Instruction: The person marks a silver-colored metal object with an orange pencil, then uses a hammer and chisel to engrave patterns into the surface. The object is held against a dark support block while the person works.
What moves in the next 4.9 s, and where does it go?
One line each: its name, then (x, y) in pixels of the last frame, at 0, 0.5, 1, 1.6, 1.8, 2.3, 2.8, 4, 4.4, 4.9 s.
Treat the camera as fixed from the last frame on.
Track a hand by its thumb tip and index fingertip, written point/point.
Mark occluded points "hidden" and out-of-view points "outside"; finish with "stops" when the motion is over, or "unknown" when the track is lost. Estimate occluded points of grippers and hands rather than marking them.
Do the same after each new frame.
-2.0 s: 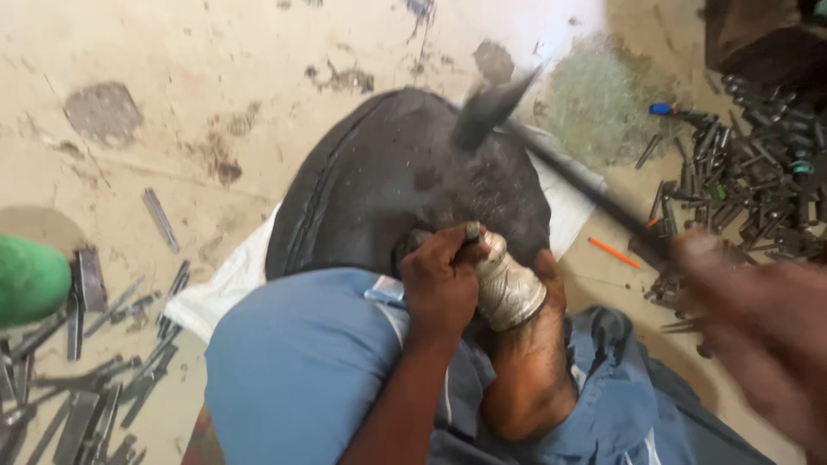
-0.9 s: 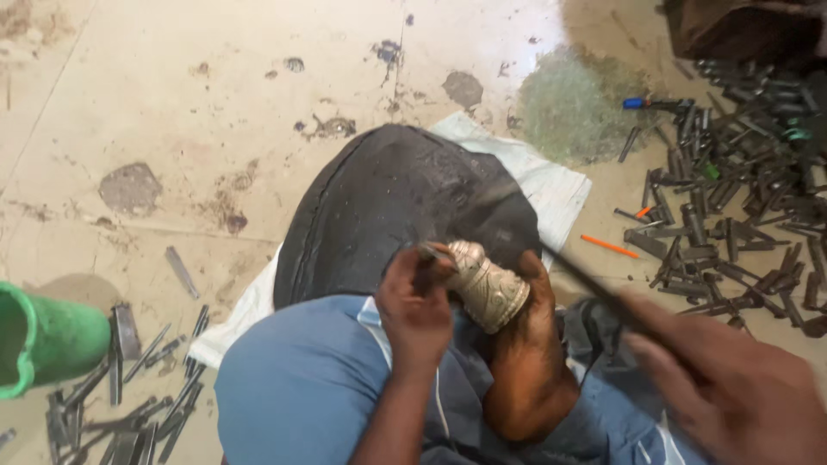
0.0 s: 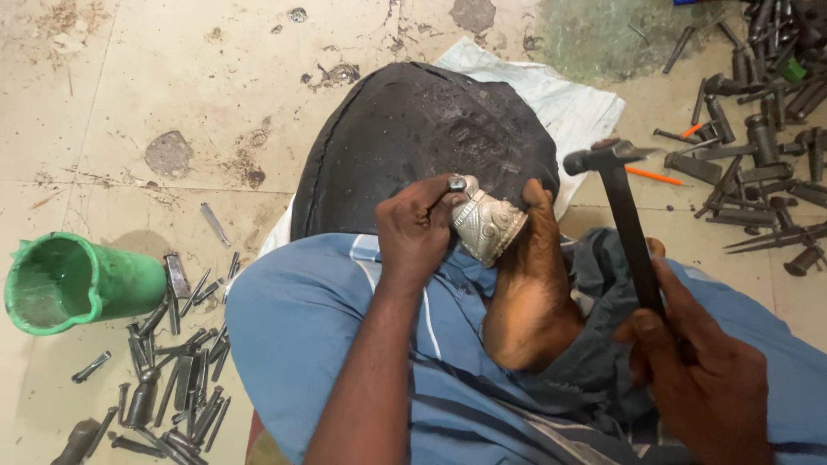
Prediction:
hammer with dark handle: (629, 232) (731, 221) (520, 246) (553, 247) (554, 250) (605, 252) (579, 218) (701, 93) (649, 128) (595, 166)
small steel chisel: (456, 187) (458, 193) (466, 194) (487, 195) (491, 196) (429, 171) (447, 148) (471, 182) stops
engraved silver metal piece: (486, 222) (486, 222) (486, 222) (486, 222) (486, 222) (486, 222) (494, 232) (517, 233) stops
left hand: (460, 194)/(456, 177) (463, 200)/(457, 184) (464, 203)/(465, 188) (473, 209)/(485, 190) (478, 213)/(488, 193) (428, 179)/(429, 164) (449, 150)/(451, 150) (481, 188)/(475, 176) (485, 189)/(479, 179) (476, 196)/(481, 180)
right hand: (639, 318)/(651, 261) (665, 319)/(674, 272) (554, 330)/(553, 315) (563, 327)/(580, 288) (561, 325)/(576, 283) (578, 326)/(601, 283) (545, 286)/(542, 254) (729, 174)/(761, 122) (745, 206)/(753, 141) (700, 205)/(682, 150)

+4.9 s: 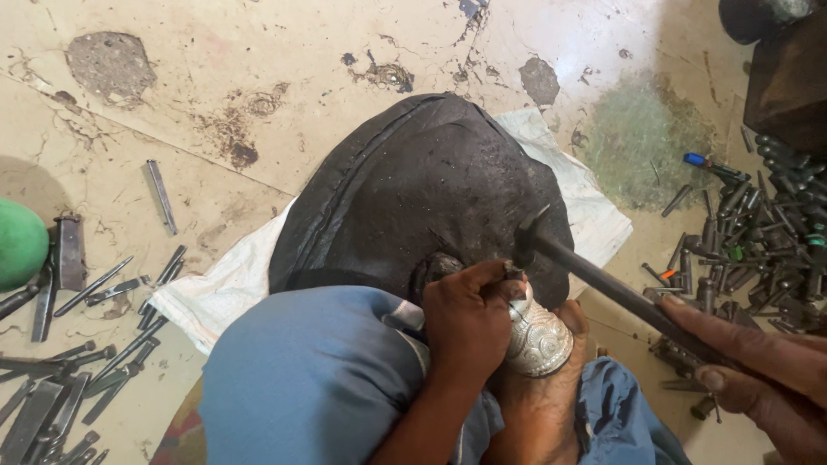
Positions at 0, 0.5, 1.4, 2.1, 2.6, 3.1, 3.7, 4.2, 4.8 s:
hammer with dark handle: (607, 287) (607, 281) (809, 106) (634, 280) (803, 125) (615, 313) (610, 330) (607, 346) (621, 341)
small steel chisel: (512, 273) (508, 273) (504, 271) (515, 279) (521, 277) (525, 280) (524, 281) (530, 287) (477, 244)
left hand: (509, 284)/(520, 271) (519, 284)/(517, 273) (515, 283)/(515, 272) (520, 288)/(518, 273) (523, 287)/(521, 271) (526, 291)/(526, 273) (526, 296)/(522, 277) (526, 301)/(529, 282) (490, 254)/(483, 242)
right hand: (696, 368)/(690, 310) (695, 383)/(688, 324) (706, 380)/(704, 321) (714, 390)/(713, 331) (749, 399)/(765, 344) (709, 420)/(708, 362) (674, 454)/(678, 400) (660, 463)/(665, 413) (561, 401)/(569, 394)

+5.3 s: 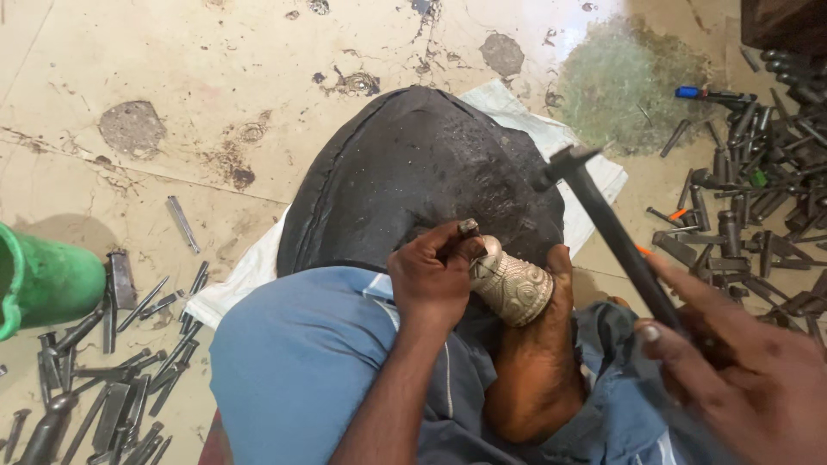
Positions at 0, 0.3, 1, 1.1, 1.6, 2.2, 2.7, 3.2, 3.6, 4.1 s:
hammer with dark handle: (620, 243) (731, 160) (651, 173) (565, 262) (630, 230) (581, 282) (602, 351) (584, 333) (562, 326) (675, 357)
small steel chisel: (465, 231) (473, 235) (482, 232) (483, 234) (489, 235) (498, 236) (509, 239) stops
left hand: (480, 242)/(472, 227) (486, 244)/(480, 228) (487, 243)/(485, 226) (488, 245)/(482, 227) (497, 242)/(491, 231) (491, 247)/(499, 230) (495, 239)/(508, 225) (496, 246)/(507, 231) (502, 251)/(514, 234) (495, 247)/(512, 233)
right hand: (662, 339)/(675, 277) (725, 302)/(728, 278) (685, 308)/(682, 229) (640, 357)/(611, 278) (693, 337)/(692, 274) (625, 367)/(627, 311) (585, 404)/(588, 375) (561, 385)/(579, 345) (544, 392)/(572, 343) (579, 404)/(570, 383)

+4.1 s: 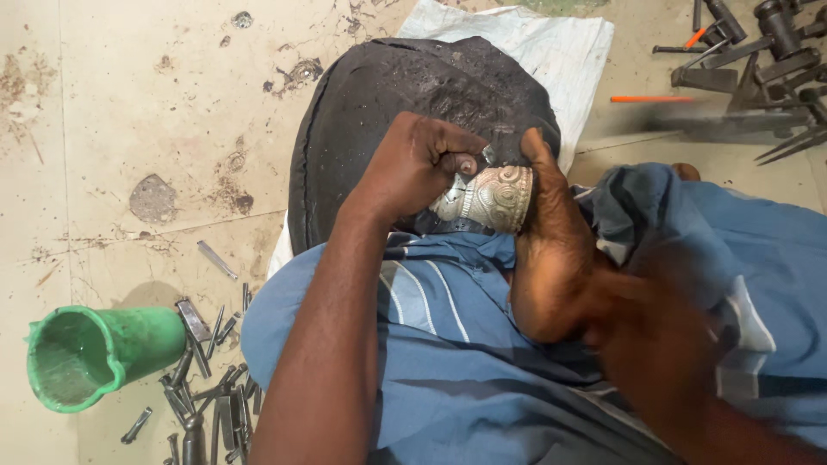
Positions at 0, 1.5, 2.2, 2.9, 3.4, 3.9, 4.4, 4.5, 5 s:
hammer with dark handle: (691, 194) (565, 226) (570, 219) (816, 212) (818, 176) (553, 212) (711, 215) (632, 216) (679, 228)
left hand: (475, 163)/(486, 142) (453, 170)/(486, 155) (459, 157)/(470, 136) (467, 158)/(474, 138) (466, 158)/(472, 136) (469, 161)/(479, 143) (457, 169)/(485, 147) (455, 171)/(487, 151) (454, 175)/(489, 152)
right hand: (600, 284)/(587, 266) (573, 303)/(567, 277) (571, 282)/(585, 230) (687, 256)/(670, 253) (666, 248)/(661, 235) (569, 282)/(570, 254) (648, 292)/(646, 260) (591, 295)/(591, 262) (615, 301)/(606, 276)

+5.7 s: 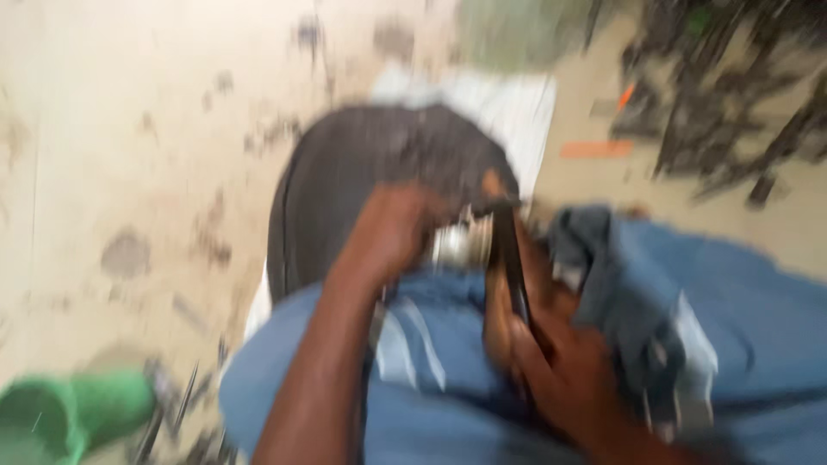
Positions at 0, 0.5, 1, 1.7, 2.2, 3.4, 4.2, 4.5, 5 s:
hammer with dark handle: (512, 265) (540, 265) (523, 268) (563, 254) (633, 269) (665, 228) (613, 224) (583, 237) (511, 263)
small steel chisel: (461, 213) (435, 184) (454, 219) (457, 222) (458, 225) (432, 203) (440, 206) (446, 213) (458, 216)
left hand: (434, 224)/(456, 209) (415, 196)/(426, 179) (435, 224)/(450, 205) (426, 231)/(455, 210) (428, 234)/(455, 218) (422, 208)/(429, 193) (430, 213)/(436, 201) (427, 219)/(446, 203) (429, 226)/(454, 210)
right hand: (519, 336)/(514, 320) (528, 327)/(520, 310) (517, 332)/(518, 296) (549, 327)/(550, 283) (577, 326)/(579, 288) (617, 302)/(622, 248) (566, 305)/(558, 282) (547, 318)/(544, 315) (517, 326)/(512, 305)

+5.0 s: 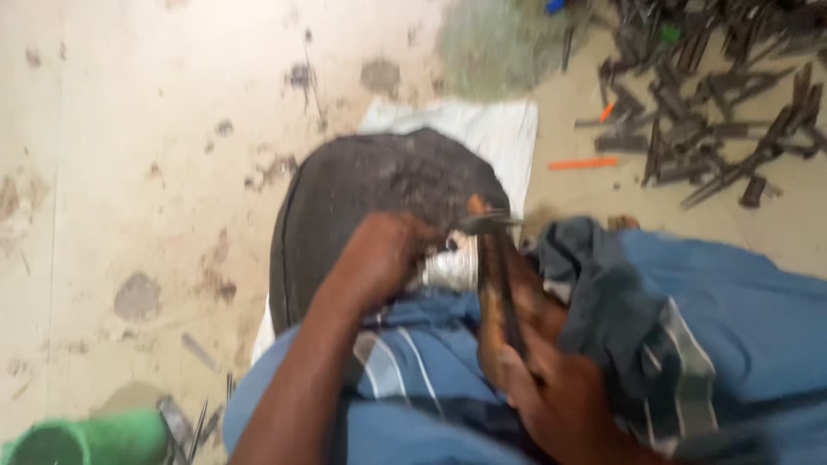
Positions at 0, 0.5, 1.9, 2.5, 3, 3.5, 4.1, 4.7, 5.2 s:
hammer with dark handle: (501, 284) (517, 280) (589, 227) (553, 125) outside (510, 101) (512, 207) (566, 156) (459, 219)
small steel chisel: (448, 242) (442, 241) (344, 219) (393, 240) (405, 238) (407, 235) (419, 233) (400, 226) (382, 259)
left hand: (421, 253)/(444, 235) (408, 248)/(433, 224) (360, 233)/(353, 222) (409, 239)/(401, 234) (412, 239)/(404, 230) (414, 243)/(401, 232) (425, 240)/(413, 231) (403, 245)/(378, 231) (395, 258)/(386, 254)
right hand: (511, 347)/(506, 326) (519, 342)/(511, 321) (594, 296)/(597, 262) (614, 183)/(597, 128) (610, 159)/(576, 109) (607, 229)/(563, 191) (607, 254)/(564, 208) (604, 223)/(596, 183) (483, 255)/(471, 228)

